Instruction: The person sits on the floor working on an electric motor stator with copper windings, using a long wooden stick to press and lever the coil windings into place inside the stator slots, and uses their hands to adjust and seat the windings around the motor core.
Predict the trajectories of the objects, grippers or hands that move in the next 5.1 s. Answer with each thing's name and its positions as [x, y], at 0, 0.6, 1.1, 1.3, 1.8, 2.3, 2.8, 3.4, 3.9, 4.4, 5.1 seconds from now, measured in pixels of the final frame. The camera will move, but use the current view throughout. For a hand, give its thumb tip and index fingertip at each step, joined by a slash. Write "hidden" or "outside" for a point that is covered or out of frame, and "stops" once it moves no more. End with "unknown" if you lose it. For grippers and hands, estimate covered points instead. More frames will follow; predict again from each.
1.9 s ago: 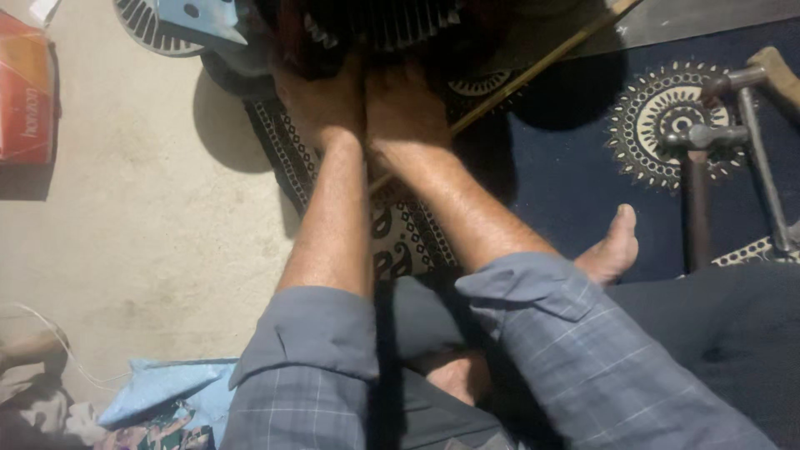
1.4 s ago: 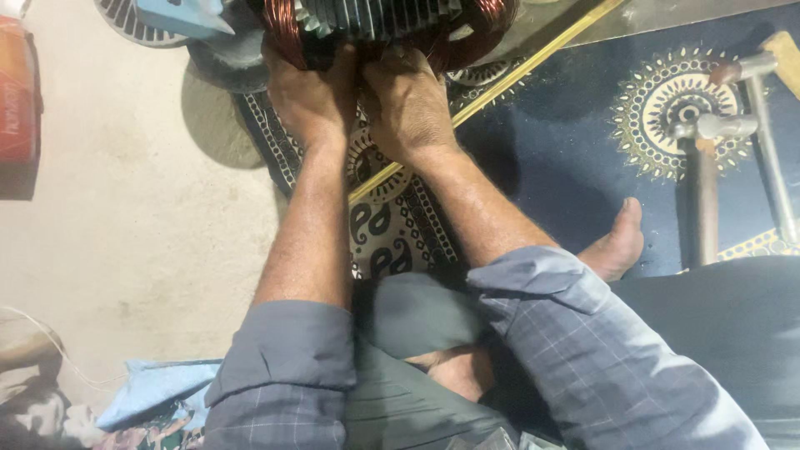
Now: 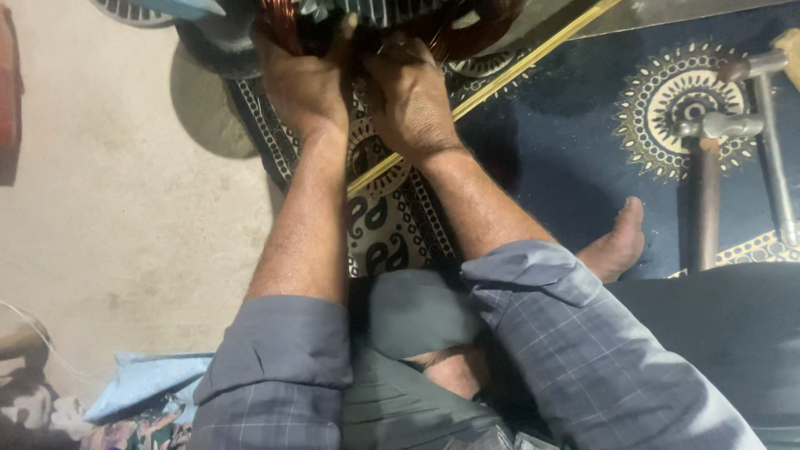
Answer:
left hand: [357, 20]/[261, 10] [346, 23]/[272, 5] [347, 21]/outside [351, 22]/outside [345, 22]/[266, 2] [344, 22]/outside [347, 28]/outside [352, 23]/outside [358, 27]/[265, 5] [362, 28]/[277, 1] [359, 26]/outside
right hand: [363, 77]/[359, 69] [360, 79]/[357, 65] [360, 78]/[361, 66] [364, 78]/[367, 78] [364, 77]/[360, 64] [366, 76]/[360, 69] [367, 82]/[362, 69] [373, 86]/[362, 67] [374, 81]/[373, 73] [379, 75]/[366, 64] [376, 73]/[373, 62]

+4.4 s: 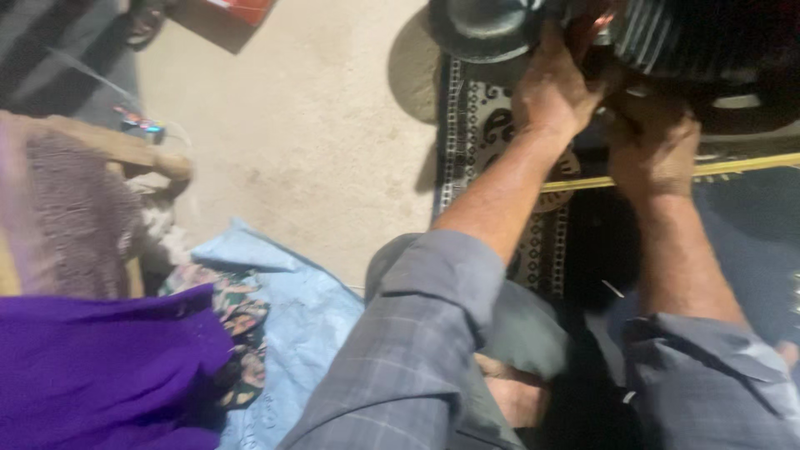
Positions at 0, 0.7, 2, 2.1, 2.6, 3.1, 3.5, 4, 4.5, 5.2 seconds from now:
right hand: [608, 116]/[603, 101] [607, 113]/[608, 103] [633, 127]/[658, 105] [639, 132]/[663, 106] [637, 139]/[657, 109] [611, 109]/[610, 101] [616, 107]/[619, 99] stops

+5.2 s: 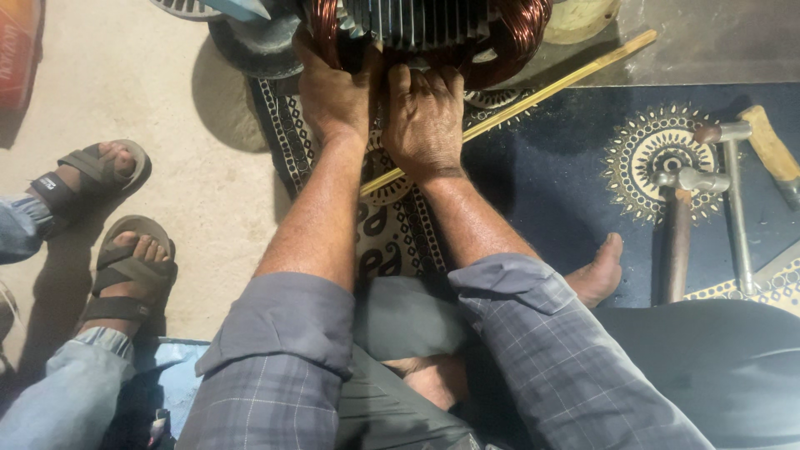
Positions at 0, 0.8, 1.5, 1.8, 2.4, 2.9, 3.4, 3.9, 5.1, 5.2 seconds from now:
left hand: [378, 45]/[306, 21] [376, 46]/[308, 24] [376, 42]/[305, 20] [375, 42]/[306, 20] [373, 46]/[303, 25] [377, 47]/[308, 21] [335, 60]/[316, 29] [371, 47]/[309, 23] [375, 54]/[314, 23] [370, 50]/[309, 27]
right hand: [401, 89]/[399, 76] [398, 88]/[397, 77] [398, 90]/[396, 73] [397, 88]/[396, 74] [393, 92]/[393, 77] [390, 97]/[394, 84] [392, 89]/[392, 77] [395, 89]/[395, 75] [385, 94]/[391, 81] [389, 94]/[393, 74]

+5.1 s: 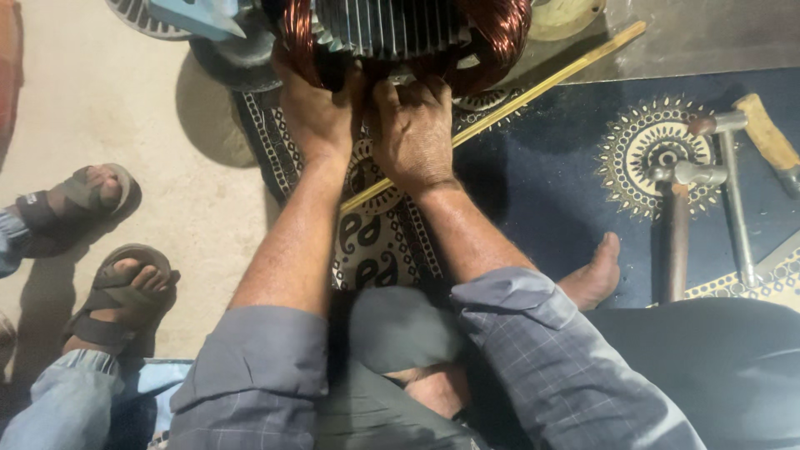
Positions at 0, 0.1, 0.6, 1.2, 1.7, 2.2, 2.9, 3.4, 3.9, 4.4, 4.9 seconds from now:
left hand: [357, 62]/[292, 34] [352, 58]/[288, 37] [346, 43]/[278, 29] [346, 45]/[282, 32] [346, 45]/[286, 26] [351, 59]/[277, 34] [349, 44]/[279, 13] [367, 148]/[352, 105] [414, 111]/[419, 89] [407, 109]/[412, 97] [407, 119]/[405, 97]
right hand: [369, 104]/[374, 90] [373, 103]/[376, 82] [374, 92]/[370, 79] [376, 96]/[371, 84] [370, 97]/[366, 70] [361, 118]/[371, 98] [393, 124]/[372, 86] [448, 178]/[459, 166] [431, 108]/[420, 71] [428, 107]/[426, 96] [416, 117]/[415, 86]

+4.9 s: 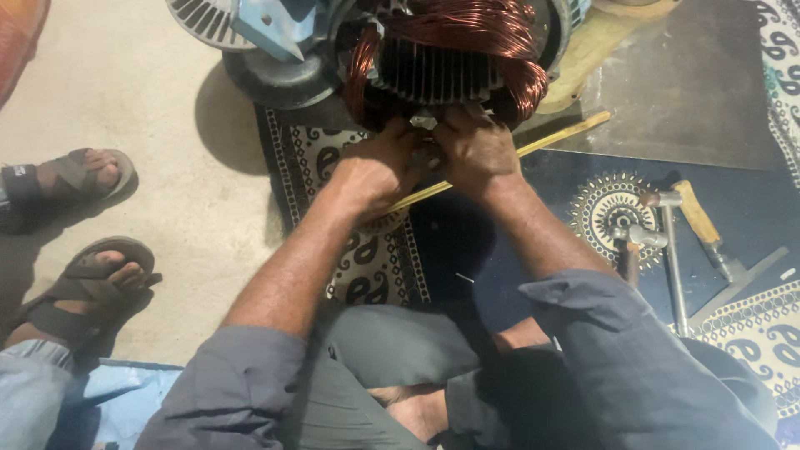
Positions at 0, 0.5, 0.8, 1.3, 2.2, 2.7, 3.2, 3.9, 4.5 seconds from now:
left hand: [421, 157]/[421, 139] [431, 157]/[419, 148] [429, 166]/[414, 142] [429, 154]/[418, 145] [429, 140]/[401, 124] [430, 147]/[398, 129] [421, 176]/[412, 143] [434, 150]/[439, 134] [403, 137]/[396, 142]
right hand: [431, 156]/[434, 130] [441, 150]/[441, 133] [437, 154]/[439, 129] [439, 148]/[440, 138] [470, 121]/[481, 114] [459, 134]/[467, 125] [454, 180]/[464, 155] [464, 143]/[466, 136] [438, 160]/[434, 126]

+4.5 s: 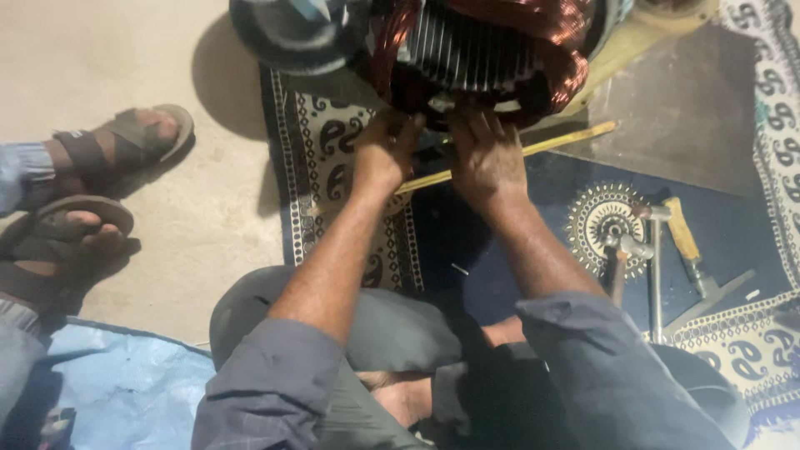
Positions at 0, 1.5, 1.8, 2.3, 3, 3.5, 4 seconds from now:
left hand: [417, 120]/[408, 125] [439, 222]/[421, 208] [453, 179]/[440, 190] [453, 138]/[450, 137] [419, 133]/[426, 141] [418, 127]/[411, 132] [412, 109]/[411, 142]
right hand: [449, 148]/[451, 113] [421, 286]/[427, 268] [420, 284]/[424, 268] [419, 285]/[427, 274] stops

